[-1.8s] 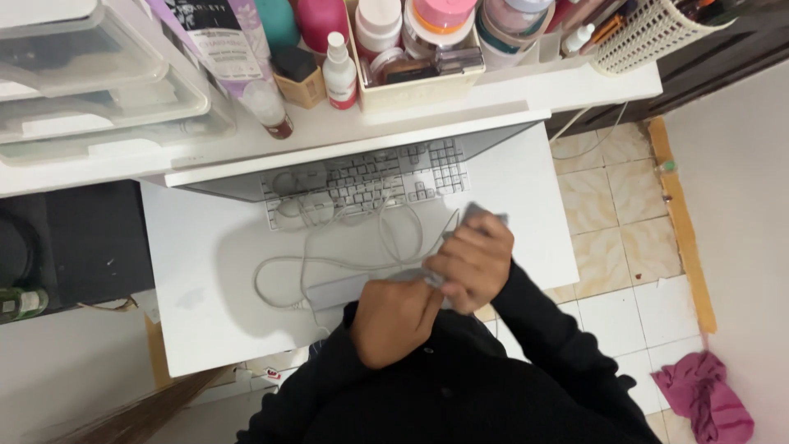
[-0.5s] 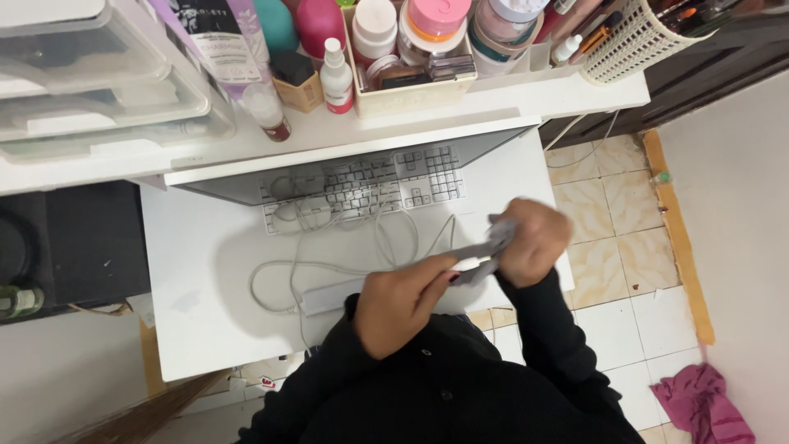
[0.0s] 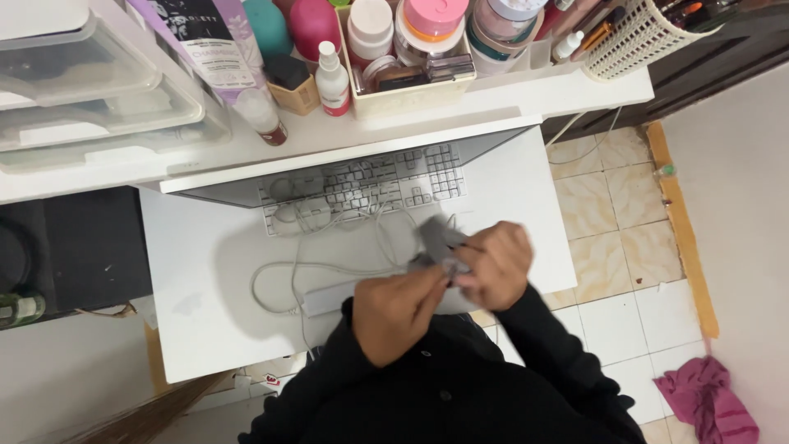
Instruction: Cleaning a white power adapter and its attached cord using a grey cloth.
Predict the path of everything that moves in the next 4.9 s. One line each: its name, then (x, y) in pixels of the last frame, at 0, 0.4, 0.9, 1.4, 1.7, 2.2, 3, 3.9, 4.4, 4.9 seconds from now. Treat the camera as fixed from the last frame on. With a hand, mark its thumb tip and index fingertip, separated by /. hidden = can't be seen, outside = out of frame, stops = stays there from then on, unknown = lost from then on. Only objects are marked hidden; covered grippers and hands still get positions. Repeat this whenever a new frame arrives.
grey cloth: (439, 244) (454, 277) (491, 240) (415, 258) (455, 256) (444, 288) (450, 277) (494, 265) (416, 298) (419, 287)
white power adapter with attached cord: (333, 298) (333, 298) (333, 298) (333, 298) (333, 298) (333, 298) (333, 298) (333, 298) (333, 298) (245, 336)
left hand: (445, 284)/(442, 275) (448, 281)/(444, 272) (429, 280)/(427, 264) (433, 282)/(429, 264) (429, 295)/(427, 277) (416, 282)/(423, 262) (441, 244)/(435, 239) (264, 268)/(270, 258) (174, 355)/(158, 341) (244, 335)/(239, 308)
right hand: (454, 270)/(459, 251) (493, 247)/(473, 250) (548, 222)/(514, 233) (466, 274)/(455, 259) (474, 280)/(464, 257) (455, 253)/(438, 253) (465, 225)/(447, 234) (510, 215)/(507, 240) (390, 286)/(403, 282) (357, 323)/(348, 296)

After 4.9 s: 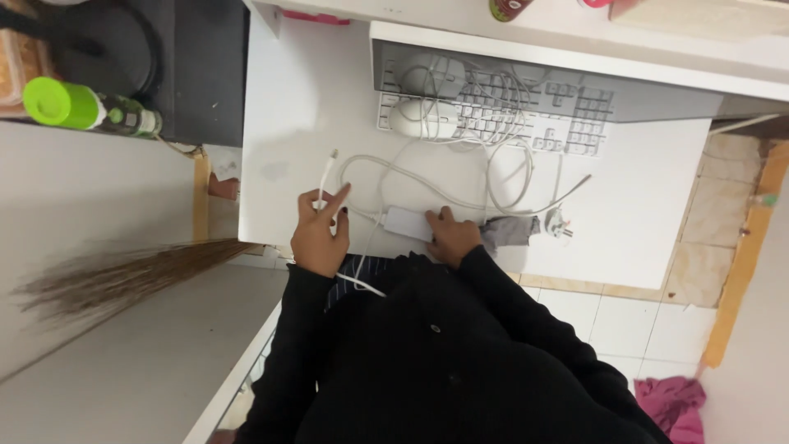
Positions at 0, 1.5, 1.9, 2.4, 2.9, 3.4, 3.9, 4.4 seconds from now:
grey cloth: (508, 234) (690, 230) (745, 257) (669, 253) (525, 210) (515, 232) (448, 176) (439, 177)
white power adapter with attached cord: (409, 224) (401, 219) (387, 223) (373, 227) (367, 236) (368, 218) (379, 200) (378, 200)
white mains cord with plug: (475, 200) (556, 195) (584, 188) (562, 212) (501, 220) (538, 201) stops
left hand: (340, 214)/(346, 184) (333, 204)/(312, 205) (409, 224)/(354, 226) (385, 246)/(354, 212) (366, 258)/(360, 222) (364, 233)/(370, 202) (398, 212)/(379, 180) (354, 210)/(353, 205)
right hand: (428, 244)/(429, 214) (719, 232)/(730, 231) outside (706, 243)/(720, 235) (518, 212)/(520, 203) (518, 202)/(519, 198) (459, 193)/(455, 162) (442, 197)/(429, 182)

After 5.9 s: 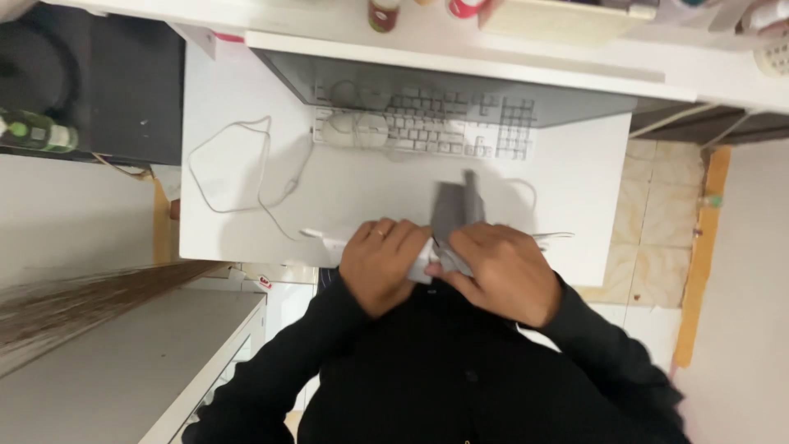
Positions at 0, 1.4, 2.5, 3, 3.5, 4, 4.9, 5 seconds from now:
grey cloth: (456, 220) (473, 265) (500, 258) (477, 211) (453, 191) (490, 177) (471, 206) (470, 197)
white power adapter with attached cord: (388, 257) (389, 285) (378, 270) (407, 234) (425, 234) (435, 251) (447, 228) (458, 243)
white mains cord with plug: (524, 210) (521, 238) (535, 229) (506, 257) (496, 248) (505, 242) stops
left hand: (417, 262)/(428, 229) (426, 301)/(437, 267) (405, 270)/(417, 248) (418, 245)/(418, 217) (442, 246)/(433, 207) (461, 257)/(445, 223) (466, 258)/(438, 152) (473, 251)/(452, 163)
right hand: (440, 267)/(453, 243) (468, 306)/(472, 285) (498, 291)/(491, 258) (480, 223)/(479, 218) (441, 208)/(443, 191) (533, 169)/(524, 160) (475, 231)/(476, 224) (477, 227)/(473, 205)

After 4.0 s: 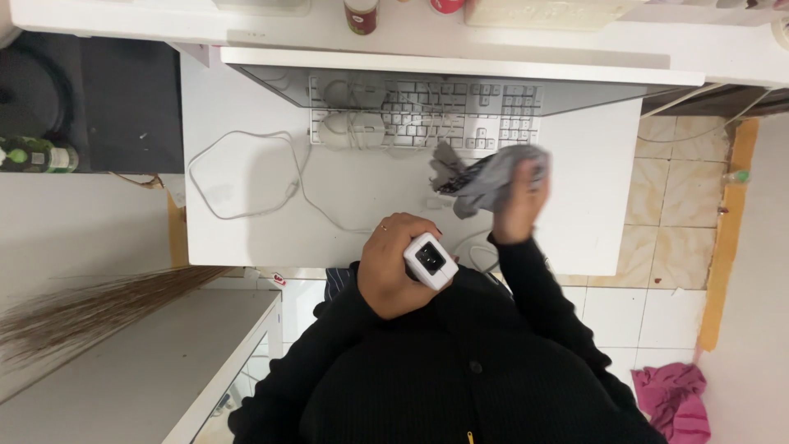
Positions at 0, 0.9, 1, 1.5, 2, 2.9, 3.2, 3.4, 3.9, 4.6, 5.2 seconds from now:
grey cloth: (487, 176) (463, 233) (469, 228) (500, 198) (487, 261) (485, 229) (515, 228) (570, 217) (557, 283) (597, 299) (604, 319)
white power adapter with attached cord: (425, 260) (432, 240) (445, 255) (453, 254) (439, 252) (455, 267) (455, 267) (468, 290) (464, 327) (480, 347) (476, 341)
left hand: (453, 265)/(433, 234) (455, 267)/(417, 167) (462, 261)/(432, 177) (471, 274)/(430, 160) (462, 273)/(407, 158) (467, 285)/(426, 167) (472, 289)/(417, 158) (481, 314)/(442, 175) (479, 362)/(476, 211) (487, 383)/(505, 236) (488, 376)/(495, 307)
right hand: (531, 167)/(522, 158) (462, 241)/(459, 236) (464, 237)/(456, 217) (501, 175)/(500, 162) (463, 245)/(466, 236) (466, 237)/(460, 227) (524, 215)/(510, 215) (554, 211)/(546, 214) (510, 308)/(492, 298) (526, 340)/(506, 319) (529, 337)/(503, 335)

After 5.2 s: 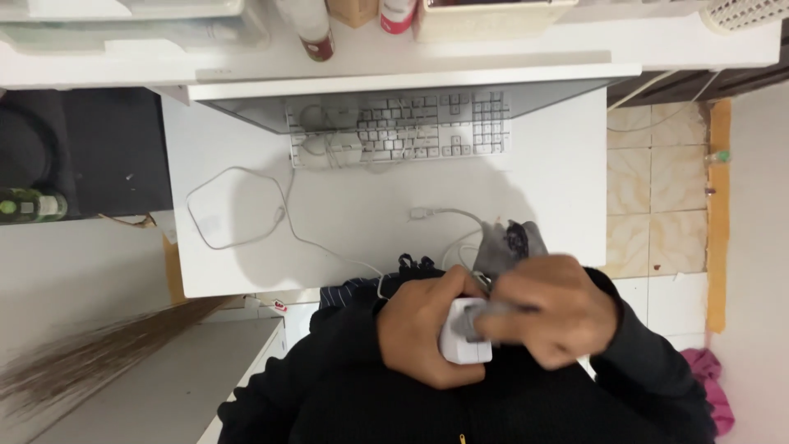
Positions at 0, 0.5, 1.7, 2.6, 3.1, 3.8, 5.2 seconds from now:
grey cloth: (505, 259) (480, 262) (454, 250) (409, 233) stops
white power adapter with attached cord: (465, 333) (467, 341) (398, 233) (364, 257) (382, 213) (272, 247) (283, 220)
left hand: (481, 366)/(479, 298) (477, 373)/(476, 291) (443, 260)/(414, 211) (391, 273)/(360, 209) (395, 225)/(367, 191) (208, 259)/(190, 209) (263, 215)/(255, 178)
right hand: (513, 322)/(486, 322) (512, 317)/(486, 309) (494, 254)/(469, 254) (454, 227)/(459, 230) (452, 185)/(441, 204) (400, 290)/(396, 298) (388, 285)/(360, 264)

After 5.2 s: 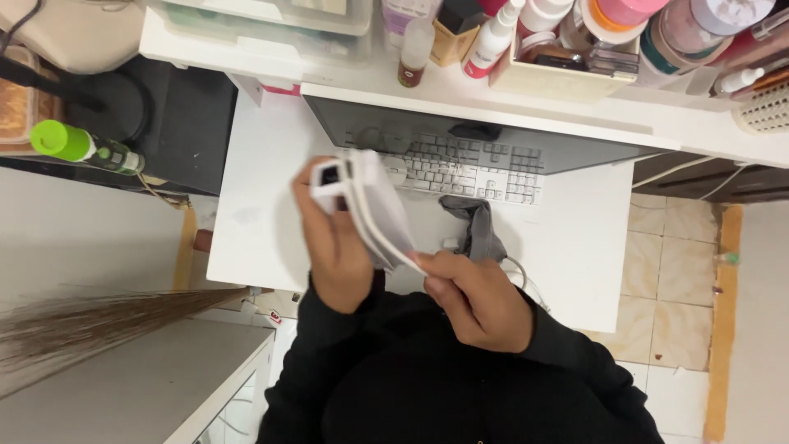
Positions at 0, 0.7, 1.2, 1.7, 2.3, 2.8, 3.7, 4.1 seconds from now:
white power adapter with attached cord: (361, 203) (426, 272) (405, 234) (358, 226) (356, 240) (401, 252) (341, 292) (364, 273)
left hand: (350, 194)/(345, 165) (411, 280)/(422, 233) (406, 242)/(399, 210) (348, 224)/(330, 195) (333, 240)/(317, 204) (381, 240)/(385, 206) (282, 325)/(291, 256) (333, 313)/(341, 246)
right hand: (434, 281)/(414, 257) (459, 226)/(475, 212) (455, 218)/(470, 211) (423, 280)/(411, 227) (462, 267)/(454, 257) (527, 265)/(522, 254) (530, 220)/(528, 215) (419, 266)/(429, 203)

